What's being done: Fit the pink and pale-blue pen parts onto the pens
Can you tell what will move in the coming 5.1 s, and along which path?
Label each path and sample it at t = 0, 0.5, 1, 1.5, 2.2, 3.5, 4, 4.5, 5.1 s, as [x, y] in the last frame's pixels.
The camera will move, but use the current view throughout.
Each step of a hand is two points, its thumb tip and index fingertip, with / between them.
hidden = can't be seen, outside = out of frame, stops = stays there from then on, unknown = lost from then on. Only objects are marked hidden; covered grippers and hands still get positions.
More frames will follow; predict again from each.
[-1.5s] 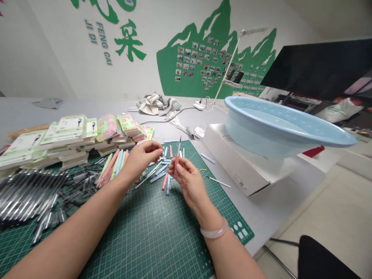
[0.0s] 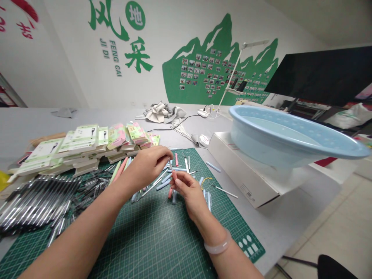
pink pen with refill: [174, 174] [183, 168] [192, 165] [182, 169] [183, 172] [177, 184] [176, 181] [177, 184] [175, 186]
pink pen barrel: [170, 193] [170, 193] [174, 186] [168, 149] [184, 163] hidden hidden hidden hidden
left hand: [169, 157]/[173, 160] [168, 160]/[169, 160] [175, 185]/[171, 188] [171, 147]/[169, 148] [180, 162]/[182, 161] [175, 167]/[178, 166] [175, 170]/[178, 170] stops
right hand: [177, 180]/[173, 175] [186, 175]/[182, 169] [194, 171]/[192, 165] [186, 176]/[183, 170] [183, 177]/[181, 172] [179, 178]/[172, 182] [177, 181]/[175, 182] [179, 178]/[171, 184] [175, 181]/[171, 187]

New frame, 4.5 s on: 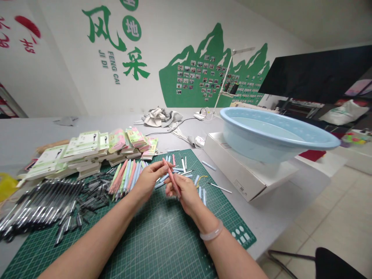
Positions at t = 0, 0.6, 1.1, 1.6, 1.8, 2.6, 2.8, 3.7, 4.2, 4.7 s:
pink pen with refill: [173, 180] [171, 181] [169, 184] [159, 174] [152, 172] [111, 180] hidden hidden hidden hidden
left hand: [170, 167]/[173, 168] [169, 169]/[171, 169] [164, 167]/[167, 169] [155, 163]/[158, 164] [146, 159]/[150, 159] [117, 169]/[114, 173] [117, 167]/[114, 171] [164, 176]/[165, 176] [167, 171]/[166, 171] [156, 169]/[156, 170]
right hand: [174, 174]/[168, 180] [170, 177]/[167, 183] [171, 177]/[164, 182] [166, 185]/[162, 178] [170, 179]/[162, 171] [192, 168]/[191, 166] [196, 167]/[195, 165] [187, 179]/[182, 179] [186, 177]/[181, 174] [181, 177]/[181, 179]

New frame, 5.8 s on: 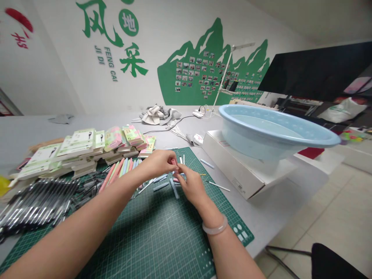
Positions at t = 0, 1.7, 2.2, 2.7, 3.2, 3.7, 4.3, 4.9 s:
pink pen body: [177, 170] [164, 174] [183, 162] [191, 159] [189, 161] [189, 160] [192, 158] [192, 156]
bunch of pastel pens: [121, 174] [121, 174] [121, 174] [121, 174] [122, 176] [121, 181] [127, 178] [124, 175]
green and pink card pack: [147, 146] [147, 146] [147, 146] [147, 146] [147, 146] [147, 146] [147, 146] [159, 140]
left hand: [176, 167]/[175, 167] [178, 203]/[184, 191] [184, 193]/[181, 173] [160, 197]/[162, 179] [141, 173]/[150, 175] [128, 171]/[135, 174] [140, 160]/[151, 159] [143, 153]/[148, 148]
right hand: [177, 174]/[173, 165] [165, 181]/[161, 177] [184, 168]/[181, 171] [191, 164]/[189, 167] [188, 165]/[187, 168] [189, 165]/[187, 168] [191, 163]/[190, 166] [192, 163]/[190, 166]

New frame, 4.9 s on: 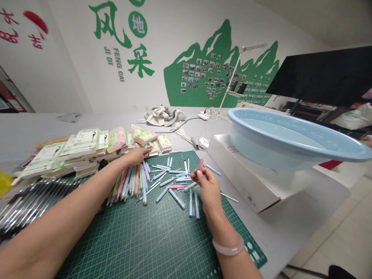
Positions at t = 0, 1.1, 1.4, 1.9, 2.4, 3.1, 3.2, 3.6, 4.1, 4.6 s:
pink pen body: [201, 165] [169, 186] [189, 172] [197, 173] [197, 173] [199, 174] [199, 174] [201, 175] [208, 173] [191, 181]
left hand: [146, 155]/[152, 151] [174, 159]/[180, 157] [165, 158]/[172, 159] [181, 187]/[175, 171] [185, 208]/[178, 183] [198, 257]/[200, 219] [197, 244]/[198, 211] [205, 254]/[212, 222] [202, 237]/[208, 210] [192, 227]/[198, 204]
right hand: [199, 171]/[196, 173] [174, 191]/[170, 188] [190, 178]/[185, 179] [195, 173]/[193, 172] [196, 174]/[194, 172] [198, 172]/[196, 173] [198, 173]/[196, 174] [200, 173]/[200, 171] [206, 171]/[206, 170] [192, 186]/[189, 183]

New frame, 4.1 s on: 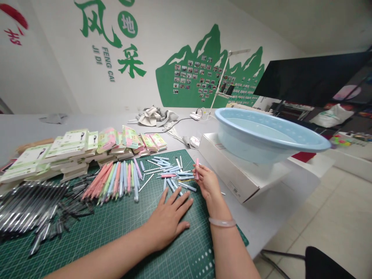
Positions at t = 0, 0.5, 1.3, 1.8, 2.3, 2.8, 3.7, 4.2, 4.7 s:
pink pen body: [197, 169] [182, 178] [177, 178] [176, 180] [176, 179] [176, 180] [178, 182] stops
bunch of pastel pens: [114, 181] [114, 181] [114, 181] [114, 181] [114, 181] [114, 181] [116, 180] [120, 182] [129, 179]
left hand: [190, 227]/[196, 202] [181, 218]/[187, 197] [179, 216]/[183, 196] [178, 215]/[183, 195] [173, 199]/[172, 180] [154, 178]/[155, 168] [121, 169]/[109, 167] [126, 169]/[118, 164] [133, 162]/[129, 165]
right hand: [195, 166]/[195, 166] [183, 181]/[180, 179] [180, 180]/[179, 177] [181, 181]/[179, 181] [182, 181]/[179, 180] [182, 178]/[180, 180] [122, 178]/[133, 170] [127, 175]/[131, 169] [131, 161]/[133, 165]

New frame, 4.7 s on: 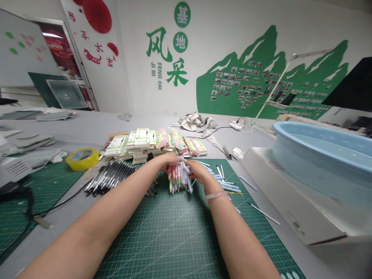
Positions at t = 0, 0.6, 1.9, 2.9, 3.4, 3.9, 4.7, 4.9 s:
bunch of pastel pens: [179, 175] [187, 173] [163, 174] [161, 172] [161, 172] [159, 171] stops
left hand: [184, 161]/[179, 163] [194, 151]/[192, 159] [171, 160]/[167, 161] [171, 175]/[175, 176] [170, 175]/[173, 175] [179, 181]/[183, 178] [186, 184]/[185, 175] [186, 187]/[185, 180]
right hand: [183, 160]/[182, 164] [191, 159]/[187, 162] [175, 150]/[170, 158] [180, 167]/[178, 168] [177, 171]/[176, 172] [197, 173]/[193, 175] [195, 170]/[192, 170] [193, 168]/[191, 168]

